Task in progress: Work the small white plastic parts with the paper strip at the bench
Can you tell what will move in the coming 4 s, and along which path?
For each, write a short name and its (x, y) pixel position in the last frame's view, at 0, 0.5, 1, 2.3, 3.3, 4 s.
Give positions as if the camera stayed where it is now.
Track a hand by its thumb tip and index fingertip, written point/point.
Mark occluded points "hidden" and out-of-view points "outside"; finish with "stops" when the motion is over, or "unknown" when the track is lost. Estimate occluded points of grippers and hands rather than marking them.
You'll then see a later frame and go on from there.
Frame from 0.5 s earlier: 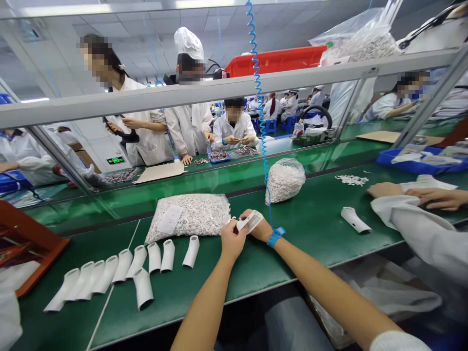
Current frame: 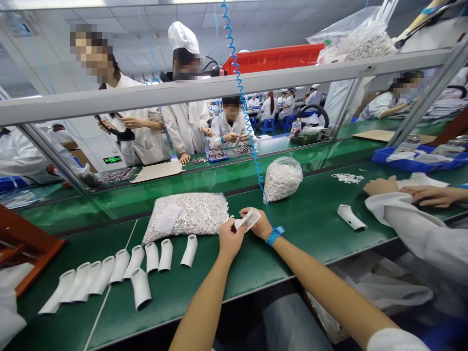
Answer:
curved white plastic shell: (248, 219) (254, 225) (246, 221) (255, 233) stops
left hand: (244, 222)/(237, 233) (250, 224)/(239, 235) (242, 217)/(235, 229) (255, 226)/(244, 236) stops
right hand: (243, 218)/(240, 214) (257, 208)/(256, 207) (259, 209)/(258, 207) (265, 233)/(263, 234) (267, 232)/(269, 235) (265, 232)/(265, 233)

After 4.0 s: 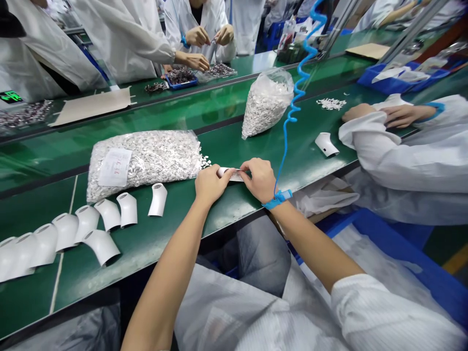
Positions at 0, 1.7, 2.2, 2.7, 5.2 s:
curved white plastic shell: (232, 175) hidden (167, 206) stops

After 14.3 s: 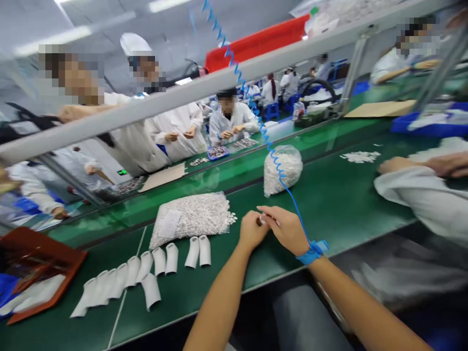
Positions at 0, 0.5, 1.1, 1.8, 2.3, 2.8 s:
right hand: (266, 214)/(258, 211) (286, 215)/(282, 216) (282, 216)/(281, 219) stops

